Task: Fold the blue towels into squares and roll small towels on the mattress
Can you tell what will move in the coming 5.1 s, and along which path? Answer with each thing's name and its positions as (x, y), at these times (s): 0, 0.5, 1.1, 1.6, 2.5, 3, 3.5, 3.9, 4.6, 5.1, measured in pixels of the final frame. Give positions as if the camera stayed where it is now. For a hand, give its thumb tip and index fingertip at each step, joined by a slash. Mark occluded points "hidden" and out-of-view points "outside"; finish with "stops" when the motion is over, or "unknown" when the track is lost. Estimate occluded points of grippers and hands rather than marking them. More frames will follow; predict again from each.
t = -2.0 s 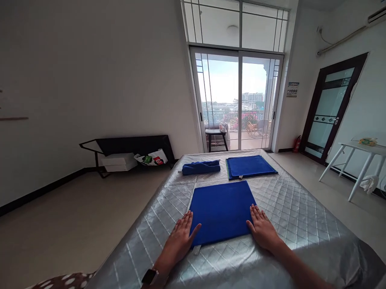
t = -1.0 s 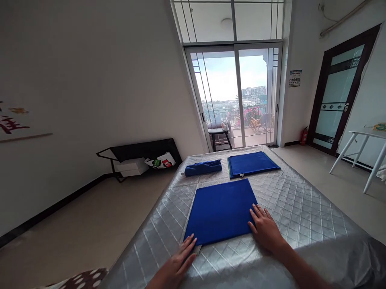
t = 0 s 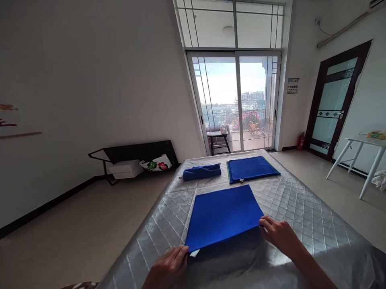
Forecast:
blue towel folded into a square: (224, 214) (240, 239) (258, 247) (255, 170) (250, 167) stops
long blue towel with a white tag: (202, 173) (202, 173) (202, 173) (202, 173) (202, 173) (202, 173) (201, 174) (198, 181) (237, 217) (246, 229)
left hand: (184, 253)/(189, 250) (173, 261)/(186, 255) (175, 230)/(184, 228) (224, 150)/(227, 151) (232, 180)/(235, 179) (226, 192)/(231, 186) (193, 218)/(199, 211) (184, 210)/(189, 203) (217, 241)/(223, 232) (239, 252)/(242, 258)
right hand: (264, 222)/(260, 226) (292, 226)/(282, 220) (343, 211)/(324, 206) (284, 144)/(279, 146) (275, 172)/(270, 172) (273, 174)/(271, 178) (219, 176)/(216, 169) (216, 184)/(212, 183) (252, 219)/(247, 218) (242, 254)/(238, 244)

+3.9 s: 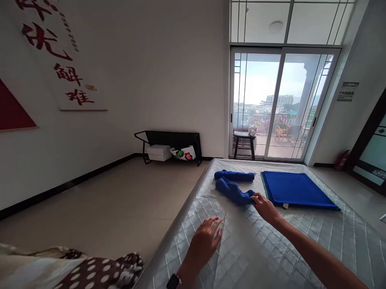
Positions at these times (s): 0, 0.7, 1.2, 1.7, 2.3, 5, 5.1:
long blue towel with a white tag: (235, 193) (302, 280) outside outside outside (284, 258) (304, 249)
left hand: (218, 228)/(223, 219) outside outside outside outside unknown
right hand: (255, 202)/(249, 199) outside/(314, 282) outside outside outside outside outside

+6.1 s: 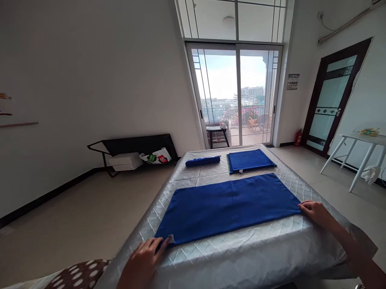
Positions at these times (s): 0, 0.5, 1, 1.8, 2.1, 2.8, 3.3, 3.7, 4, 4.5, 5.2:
left hand: (159, 249)/(168, 241) (209, 196)/(210, 192) (193, 196)/(191, 188) (187, 194)/(184, 187) stops
right hand: (297, 201)/(299, 211) (238, 190)/(236, 185) (243, 184)/(243, 178) (247, 177)/(248, 172) (214, 193)/(215, 186) (268, 176)/(271, 171) (218, 191)/(221, 184) (268, 176)/(272, 172) (243, 180)/(245, 174) (239, 195)/(244, 186) (225, 207)/(228, 195)

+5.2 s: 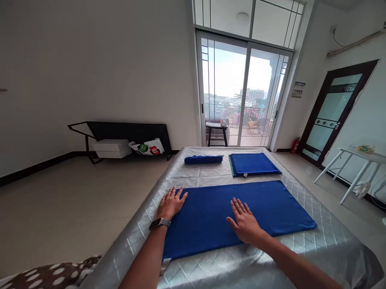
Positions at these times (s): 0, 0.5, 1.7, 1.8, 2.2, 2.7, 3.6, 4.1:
long blue towel with a white tag: (234, 214) (234, 214) (234, 214) (234, 214) (234, 214) (234, 214) (234, 214) (235, 204)
left hand: (185, 194)/(181, 186) (185, 194)/(181, 187) (185, 196)/(181, 188) (185, 196)/(181, 188) (184, 196)/(181, 188) (184, 197)/(181, 189) (227, 183)/(226, 181) (282, 182)/(276, 182)
right hand: (231, 216)/(233, 201) (271, 213)/(272, 205) (282, 183)/(284, 180) (282, 183)/(286, 180) (248, 192)/(248, 183) (291, 189)/(292, 184) (310, 219)/(307, 219) (303, 218)/(293, 215)

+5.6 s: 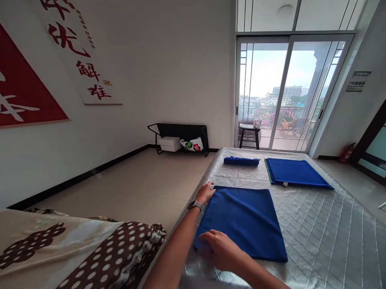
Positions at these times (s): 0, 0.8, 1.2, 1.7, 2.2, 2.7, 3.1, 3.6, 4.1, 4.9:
long blue towel with a white tag: (240, 218) (239, 217) (240, 215) (268, 240) outside outside (283, 182) (268, 218) (269, 227) (270, 227)
left hand: (217, 187)/(216, 183) (198, 249)/(201, 246) (196, 247)/(202, 247) (206, 245)/(212, 246) (254, 272)/(254, 256) (258, 207)/(248, 197) (242, 166)/(239, 165) (223, 244)/(232, 244) (223, 254)/(228, 254) (283, 233)/(275, 217)
right hand: (210, 245)/(203, 244) (288, 254)/(280, 259) (287, 249)/(281, 249) (353, 239)/(341, 230) outside outside (345, 186)/(341, 186) (320, 254)/(313, 255) (324, 267)/(319, 271) (291, 235)/(290, 219)

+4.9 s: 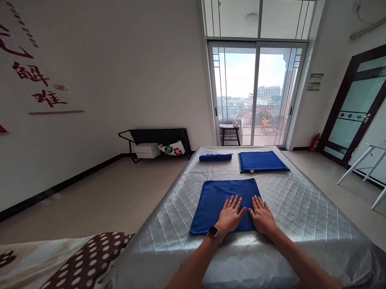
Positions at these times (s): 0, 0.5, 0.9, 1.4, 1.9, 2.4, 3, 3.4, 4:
left hand: (244, 209)/(240, 199) (208, 214)/(197, 205) (241, 195)/(235, 187) (219, 191)/(211, 186) (210, 192)/(204, 187) (248, 191)/(246, 184) (213, 185)/(206, 181) (210, 184)/(202, 180) (235, 187)/(232, 182)
right hand: (250, 209)/(251, 198) (247, 197)/(251, 188) (246, 191)/(250, 184) (246, 191)/(250, 184) (246, 184)/(249, 178) stops

